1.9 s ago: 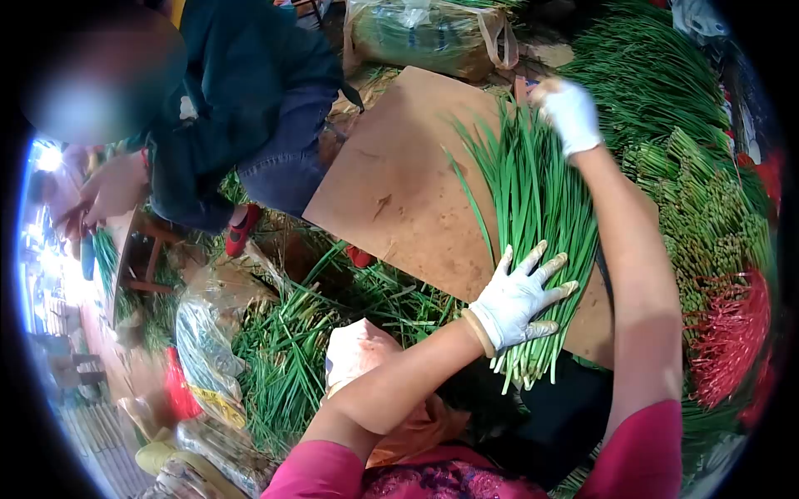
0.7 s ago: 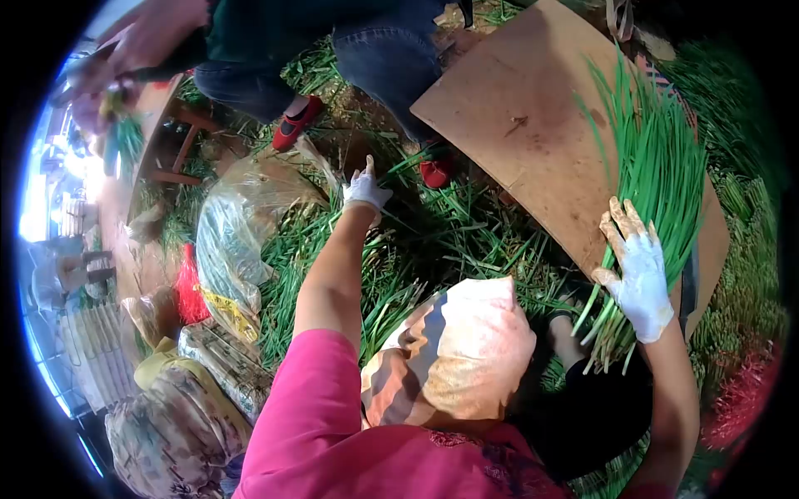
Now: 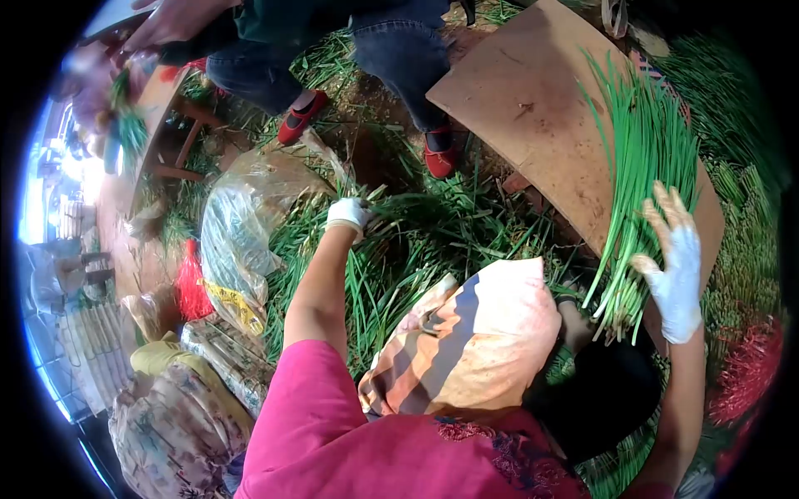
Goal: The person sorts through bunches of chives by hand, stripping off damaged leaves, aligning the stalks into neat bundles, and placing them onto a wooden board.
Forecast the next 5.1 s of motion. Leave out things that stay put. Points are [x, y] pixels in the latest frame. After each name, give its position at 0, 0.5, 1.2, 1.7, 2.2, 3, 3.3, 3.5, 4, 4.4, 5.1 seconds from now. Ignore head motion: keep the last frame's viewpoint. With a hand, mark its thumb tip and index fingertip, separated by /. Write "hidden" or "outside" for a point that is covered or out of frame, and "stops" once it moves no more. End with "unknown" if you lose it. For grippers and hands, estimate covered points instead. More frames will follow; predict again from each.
small bunch of chives: [372, 210] [268, 231] [500, 275] [499, 297] [498, 319] [434, 332] [452, 346] [420, 353] [521, 376] [560, 371] hidden
handful of chives: hidden hidden hidden hidden hidden hidden hidden hidden hidden [333, 306] [357, 341]
left hand: [371, 210]/[365, 203] [247, 226]/[263, 205] [364, 274]/[344, 255] [390, 303]/[398, 291] [395, 314]/[383, 309] [376, 281]/[369, 260] [364, 285]/[370, 285] [370, 316]/[380, 309] [370, 287]/[366, 277] [355, 286]/[359, 278] [352, 316]/[376, 293]
right hand: [635, 255]/[650, 204] [500, 338]/[481, 303] [606, 367]/[593, 317] [444, 299]/[445, 278] [585, 352]/[570, 298] [494, 351]/[494, 327] [494, 320]/[484, 298] [391, 296]/[384, 277] unknown

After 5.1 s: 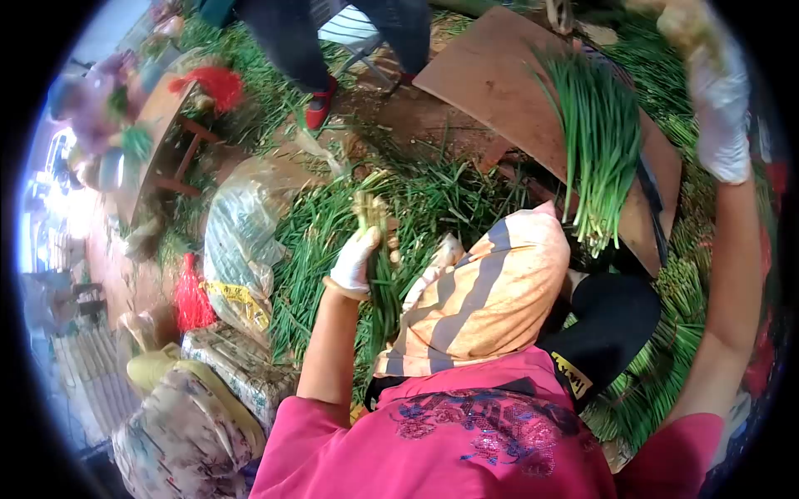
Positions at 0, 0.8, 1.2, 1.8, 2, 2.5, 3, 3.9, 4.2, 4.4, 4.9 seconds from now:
handful of chives: [378, 262] [439, 264] [410, 246] [422, 258] [421, 262] [406, 259] [411, 260] [390, 265] [409, 260] [398, 267] [410, 270]
left hand: [375, 229]/[390, 220] [452, 289]/[454, 260] [423, 270]/[418, 252] [415, 264]/[446, 252] [410, 261]/[448, 251] [403, 265]/[427, 260] [419, 282]/[420, 262] [403, 290]/[408, 268] [421, 287]/[422, 269] [412, 290]/[415, 270] [419, 296]/[420, 277]
right hand: [673, 18]/[671, 20] [486, 178]/[487, 180] [451, 190]/[457, 178] [422, 237]/[428, 237] [428, 233]/[434, 234] [565, 71]/[559, 73] [429, 166]/[430, 137] [488, 102]/[480, 109] [422, 190]/[427, 194] [463, 97]/[463, 104] [431, 144]/[436, 135]

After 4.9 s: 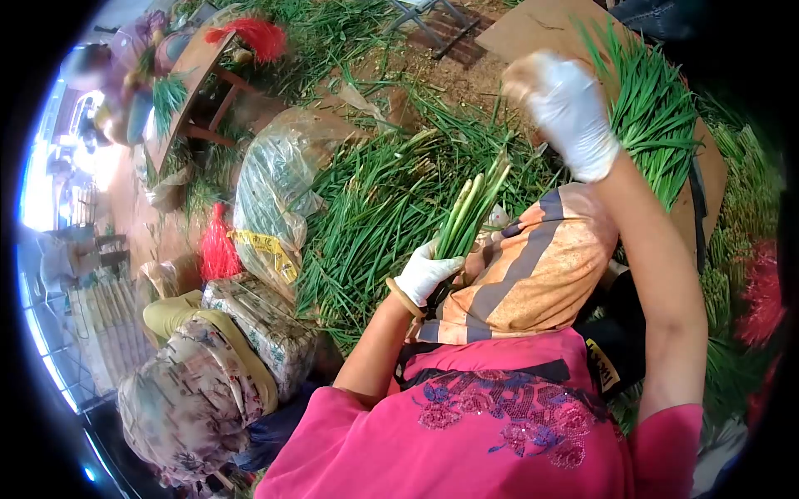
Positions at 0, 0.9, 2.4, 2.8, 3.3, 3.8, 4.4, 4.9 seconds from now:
handful of chives: [458, 231] [420, 229] [484, 203] [472, 202] [473, 171] [308, 111] [325, 172] [335, 182]
left hand: [465, 260]/[467, 240] [432, 251]/[436, 236] [474, 210]/[486, 197] [470, 171]/[475, 157] [502, 131]/[507, 119] [212, 84]/[222, 76] [244, 169]/[252, 161] [248, 181]/[256, 175]
right hand: [504, 98]/[509, 90] [537, 247]/[528, 211] [501, 139]/[494, 140] [486, 140]/[488, 146] [476, 55]/[471, 59] [457, 156]/[462, 169] [487, 180]/[487, 169] [503, 187]/[508, 180]

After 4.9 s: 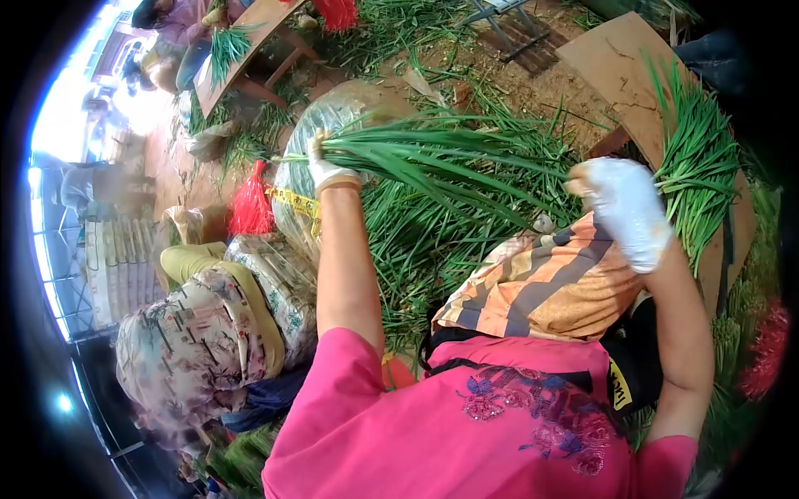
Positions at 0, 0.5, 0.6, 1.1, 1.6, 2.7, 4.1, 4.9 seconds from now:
handful of chives: [399, 156] [357, 163] [358, 160] [485, 150] [533, 181] hidden hidden hidden
left hand: [310, 136]/[320, 132] [272, 133]/[275, 126] [280, 115]/[285, 108] [516, 123]/[518, 83] [570, 183]/[569, 178] [531, 168]/[537, 164] [567, 196]/[571, 192] [538, 157]/[541, 133]
right hand: [578, 188]/[581, 184] [655, 172]/[653, 136] [639, 159]/[630, 128] [512, 143]/[521, 136] [555, 139]/[549, 136] unknown

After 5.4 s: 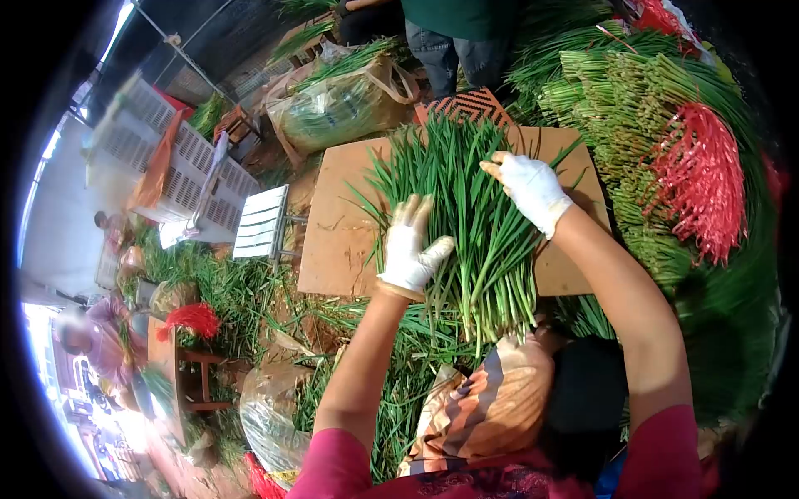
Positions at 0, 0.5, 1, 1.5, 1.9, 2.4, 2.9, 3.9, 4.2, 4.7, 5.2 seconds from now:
large bundle of chives: [472, 218] [472, 218] [472, 218] [456, 229] [461, 225] [465, 209] [468, 187] [482, 210] stops
left hand: [449, 242]/[427, 201] [472, 246]/[466, 205] [377, 245]/[359, 231] [426, 259]/[393, 222] [423, 215]/[413, 219] [454, 218]/[442, 174] [473, 231]/[465, 168] [393, 271]/[385, 273] [411, 260]/[409, 264] [384, 356]/[380, 357] [345, 365]/[345, 363]
right hand: [506, 179]/[490, 167] [544, 135]/[530, 132] [553, 297]/[553, 289] [489, 209]/[490, 196] [482, 208]/[495, 214] [457, 210]/[457, 194] [472, 217]/[457, 181] [570, 223]/[568, 221] [533, 248]/[525, 236] [444, 283]/[453, 268] [386, 293]/[379, 276]

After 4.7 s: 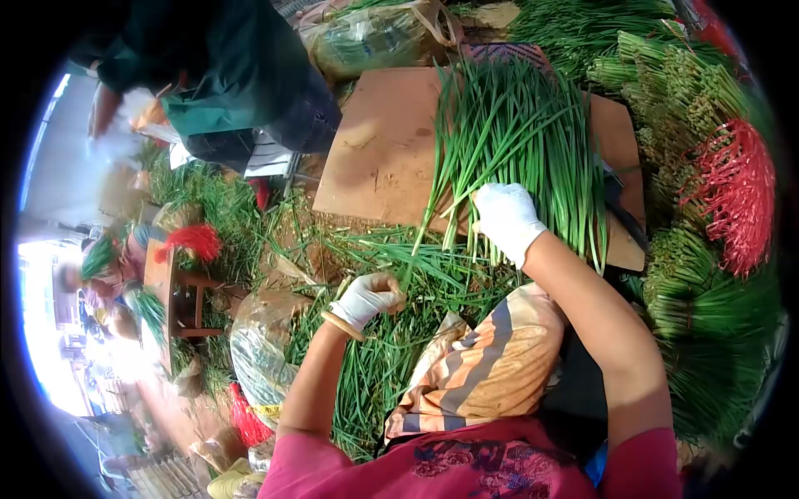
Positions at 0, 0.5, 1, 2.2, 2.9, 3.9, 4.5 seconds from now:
left hand: [401, 289]/[396, 291] [375, 285]/[373, 285] [382, 266]/[389, 245] [459, 236]/[466, 232] [444, 324]/[443, 321] [403, 376]/[376, 355] [374, 379]/[365, 367]
right hand: [477, 220]/[488, 206] [417, 218]/[411, 199] [464, 188]/[468, 191] [471, 205]/[449, 191] [476, 205]/[454, 191] [523, 298]/[505, 268] [572, 287]/[566, 261]

